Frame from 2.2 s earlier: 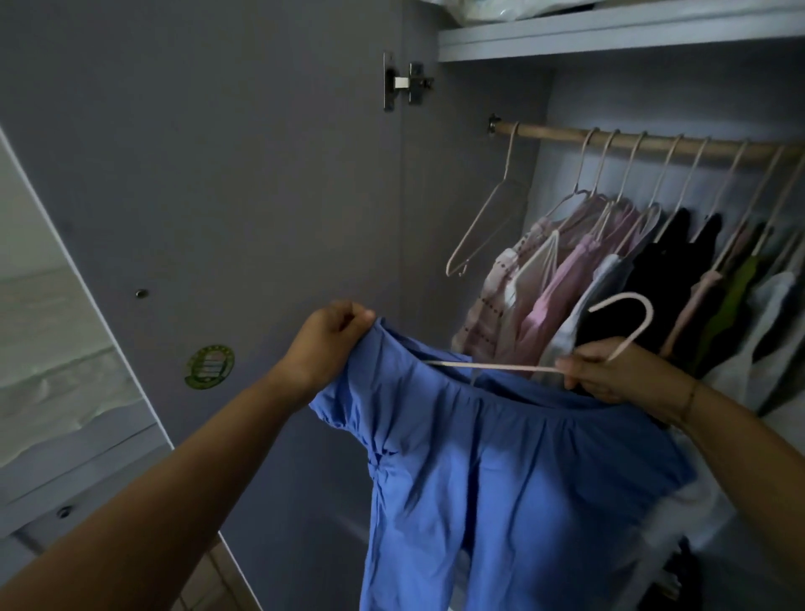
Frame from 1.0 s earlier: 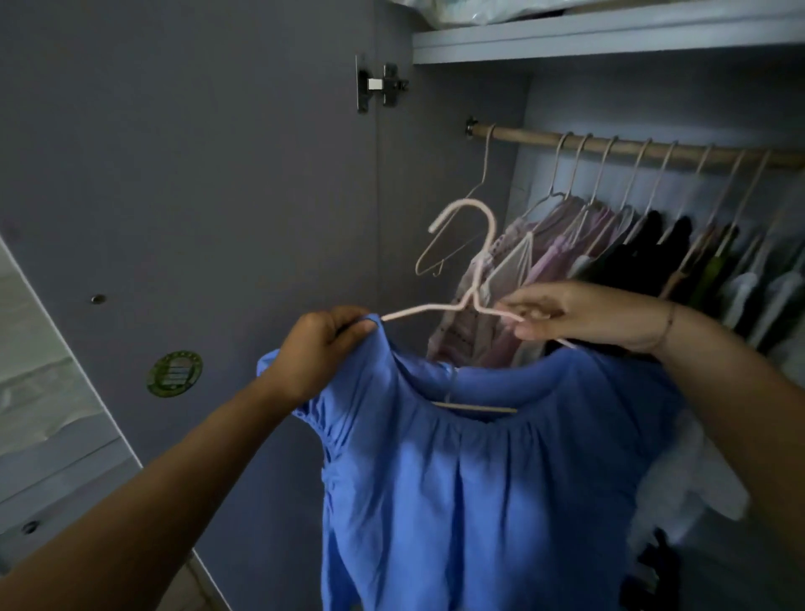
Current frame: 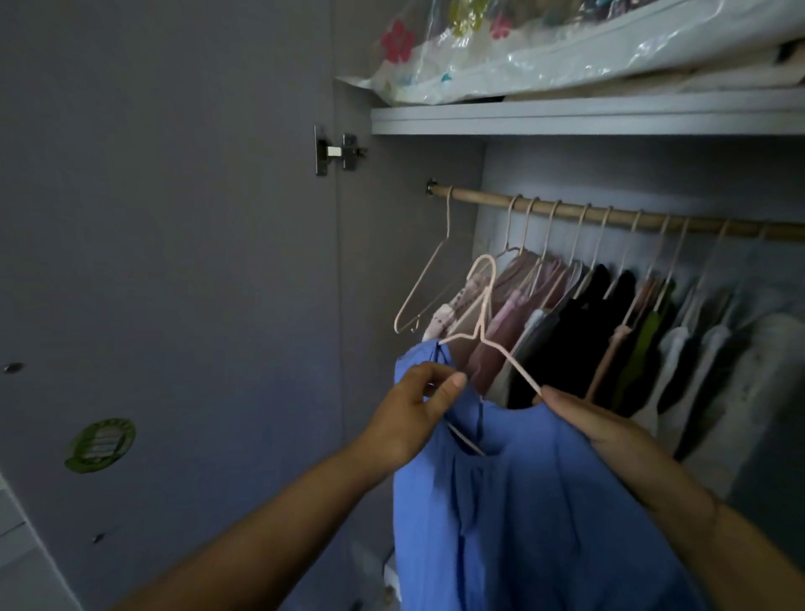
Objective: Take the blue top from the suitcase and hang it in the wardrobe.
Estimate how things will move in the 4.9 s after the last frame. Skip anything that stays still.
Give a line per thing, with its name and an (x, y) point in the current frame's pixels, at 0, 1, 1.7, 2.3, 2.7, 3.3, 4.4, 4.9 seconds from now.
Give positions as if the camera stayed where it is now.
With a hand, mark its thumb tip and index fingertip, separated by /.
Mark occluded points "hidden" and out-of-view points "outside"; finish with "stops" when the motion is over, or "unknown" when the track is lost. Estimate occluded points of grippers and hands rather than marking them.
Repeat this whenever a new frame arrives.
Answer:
blue top: (509, 504) (345, 429) (350, 395) (353, 407) (394, 382) (444, 355) (408, 415) (408, 415)
pink wire hanger: (483, 346) (377, 256) (363, 252) (376, 269) (430, 251) (463, 218) (477, 257) hidden
bunch of pink and white tops: (509, 315) (509, 315) (448, 351) (489, 376) (510, 363) (470, 432) stops
left hand: (458, 379)/(462, 383) (349, 312)/(349, 323) (326, 302)/(325, 318) (307, 315)/(311, 332) (372, 301)/(372, 317) (438, 260)/(441, 272) (369, 363)/(364, 362) outside
right hand: (539, 385)/(511, 403) (367, 286)/(365, 303) (419, 261)/(420, 284) (455, 292)/(470, 342) (479, 268)/(477, 311) (474, 223)/(462, 231) (408, 318)/(423, 294) outside/(202, 583)

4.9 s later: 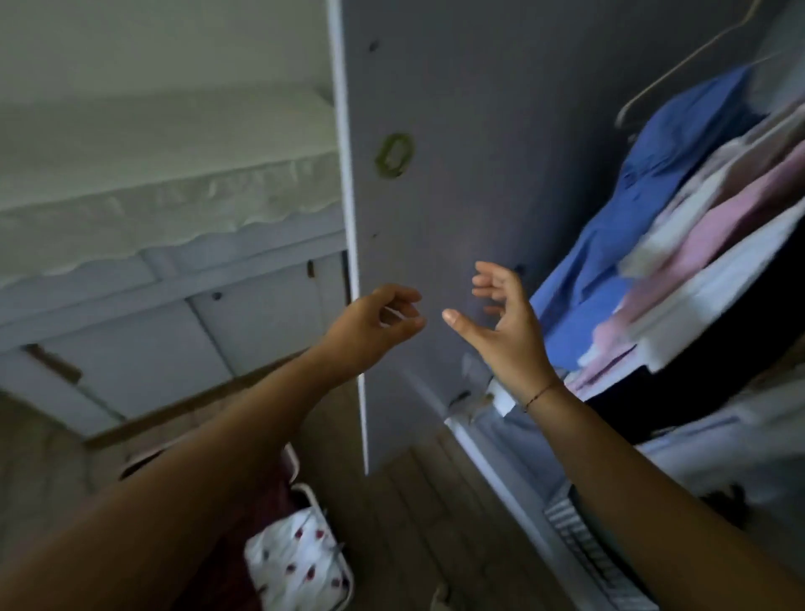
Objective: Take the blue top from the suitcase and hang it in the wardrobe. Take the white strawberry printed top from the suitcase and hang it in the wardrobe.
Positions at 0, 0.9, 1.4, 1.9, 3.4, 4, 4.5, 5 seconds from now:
white strawberry print top: (297, 561) (297, 561) (297, 561) (289, 562) outside (76, 403) (182, 413) (296, 389)
left hand: (419, 321)/(418, 298) (204, 581)/(197, 580) (266, 573)/(262, 580) (273, 554)/(275, 563) outside outside/(80, 67) (259, 150)/(250, 167) (387, 100)/(355, 142)
right hand: (444, 317)/(472, 271) (264, 548)/(269, 525) (278, 547)/(279, 522) (262, 540)/(270, 537) (110, 190)/(111, 196) outside/(47, 61) (286, 172)/(253, 153) (363, 264)/(377, 283)

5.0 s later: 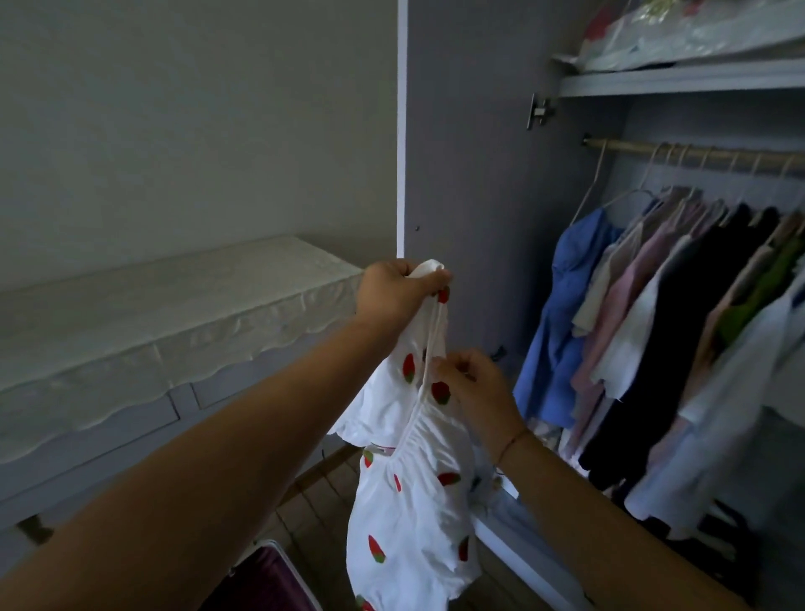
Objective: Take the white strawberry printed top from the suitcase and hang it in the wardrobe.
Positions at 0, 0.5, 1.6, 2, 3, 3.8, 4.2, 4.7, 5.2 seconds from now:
pink wire hanger: (591, 189) (591, 189) (591, 189) (591, 189) (613, 139) (616, 159) (651, 208) (653, 230) (667, 196)
white strawberry print top: (409, 454) (479, 365) (525, 347) (546, 328) (541, 284) (518, 314) (527, 333) (538, 342) (534, 350)
left hand: (448, 272)/(436, 294) (513, 229)/(497, 248) (500, 261)/(494, 259) (508, 244)/(497, 266) (534, 222)/(530, 246) (528, 242)/(517, 266) (533, 249)/(532, 269) (547, 254)/(549, 272) (548, 272)/(546, 293)
right hand: (435, 359)/(445, 370) (492, 286)/(504, 301) (591, 294)/(589, 290) (590, 225)/(584, 230) (573, 184)/(564, 188) (559, 199)/(562, 193) (604, 257)/(598, 266) (643, 271)/(641, 284) (665, 227)/(654, 236)

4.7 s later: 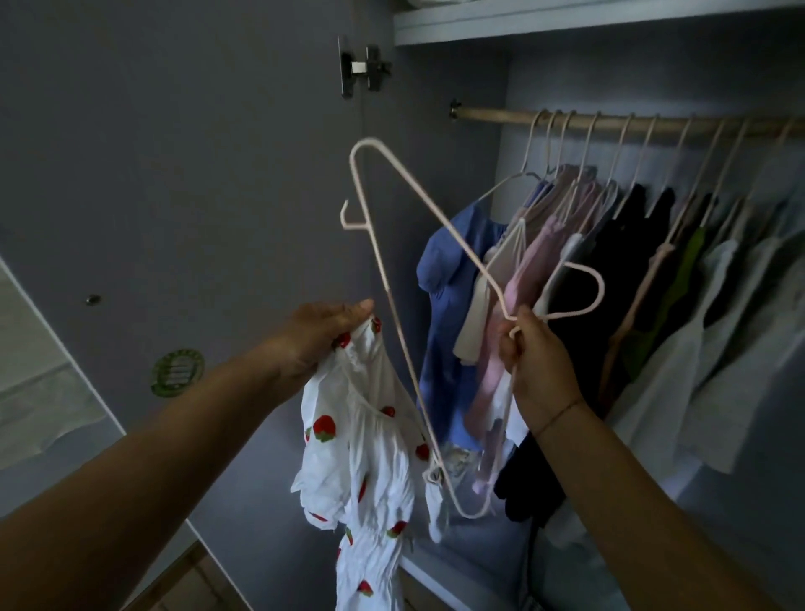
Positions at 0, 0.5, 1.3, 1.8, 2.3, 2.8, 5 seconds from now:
pink wire hanger: (472, 321) (485, 260) (465, 347) (483, 365) (485, 354) (491, 358) (484, 233)
white strawberry print top: (362, 460) (367, 461) (398, 458) (414, 448) (411, 448) (407, 450) (504, 386)
left hand: (374, 302)/(373, 336) (383, 327)/(384, 359) (307, 305)/(315, 339) (303, 313)/(314, 338) (305, 315)/(307, 344) (305, 320)/(311, 345) (502, 296)/(504, 304)
right hand: (519, 305)/(515, 331) (537, 246)/(520, 265) (506, 349)/(504, 373) (529, 362)/(517, 383) (537, 349)/(527, 376) (535, 351)/(528, 384) (533, 325)/(527, 353)

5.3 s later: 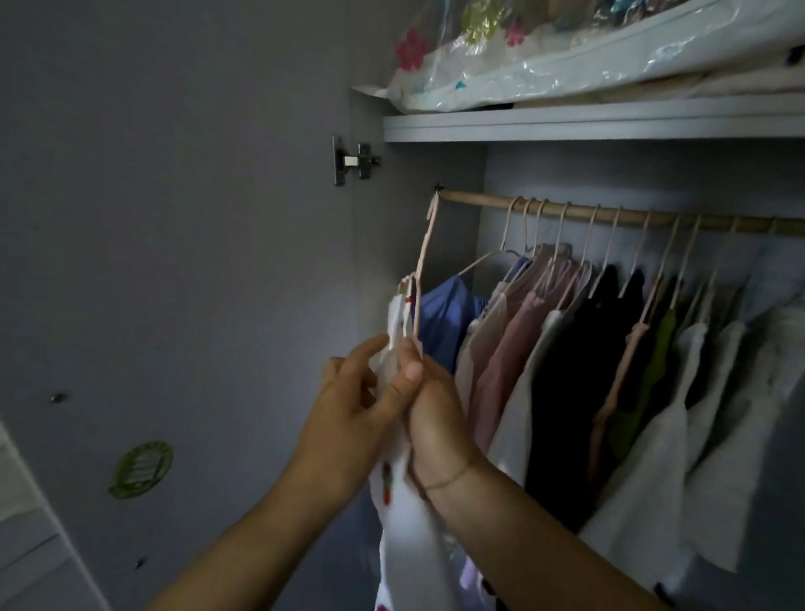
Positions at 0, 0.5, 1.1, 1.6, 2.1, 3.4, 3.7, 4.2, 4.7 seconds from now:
pink wire hanger: (416, 283) (354, 259) (332, 246) (374, 252) (458, 248) (479, 247) (476, 249) (464, 255) (459, 265)
white strawberry print top: (405, 504) (317, 463) (334, 431) (360, 403) (385, 387) (422, 365) (424, 374) (418, 384) (434, 361)
left hand: (416, 372)/(405, 334) (298, 326)/(305, 338) (273, 329)/(275, 355) (315, 308)/(314, 322) (386, 289)/(394, 299) (420, 310)/(421, 317) (425, 306)/(417, 314) (376, 356)/(359, 341) (318, 442)/(304, 424)
right hand: (422, 362)/(384, 357) (301, 282)/(292, 311) (305, 272)/(313, 307) (357, 273)/(362, 281) (427, 266)/(433, 265) (456, 264)/(458, 271) (460, 259)/(460, 254) (417, 307)/(430, 294) (380, 382)/(380, 385)

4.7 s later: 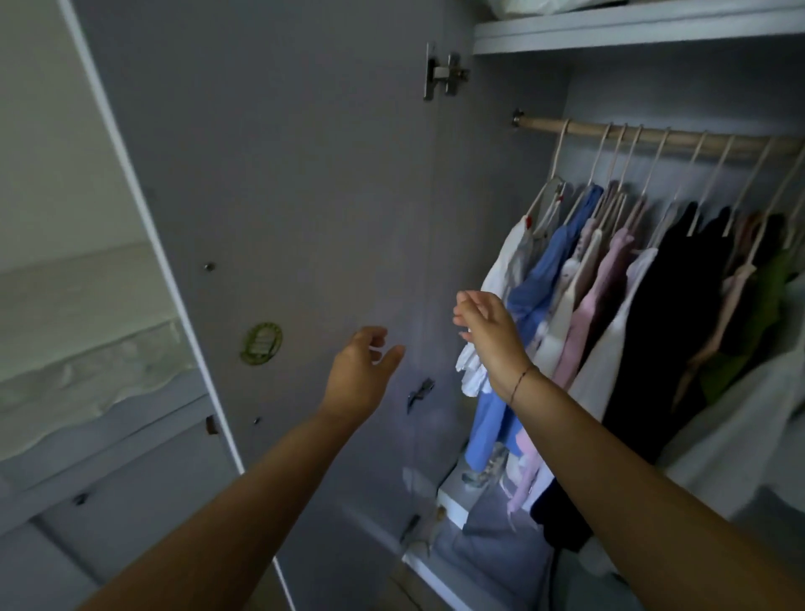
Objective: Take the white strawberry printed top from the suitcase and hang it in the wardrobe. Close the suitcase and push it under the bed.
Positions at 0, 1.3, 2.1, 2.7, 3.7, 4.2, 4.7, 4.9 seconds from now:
left hand: (398, 342)/(383, 328) (139, 400)/(162, 392) outside outside outside outside outside outside
right hand: (459, 294)/(457, 297) (263, 397)/(276, 382) outside/(99, 589) outside outside outside outside outside

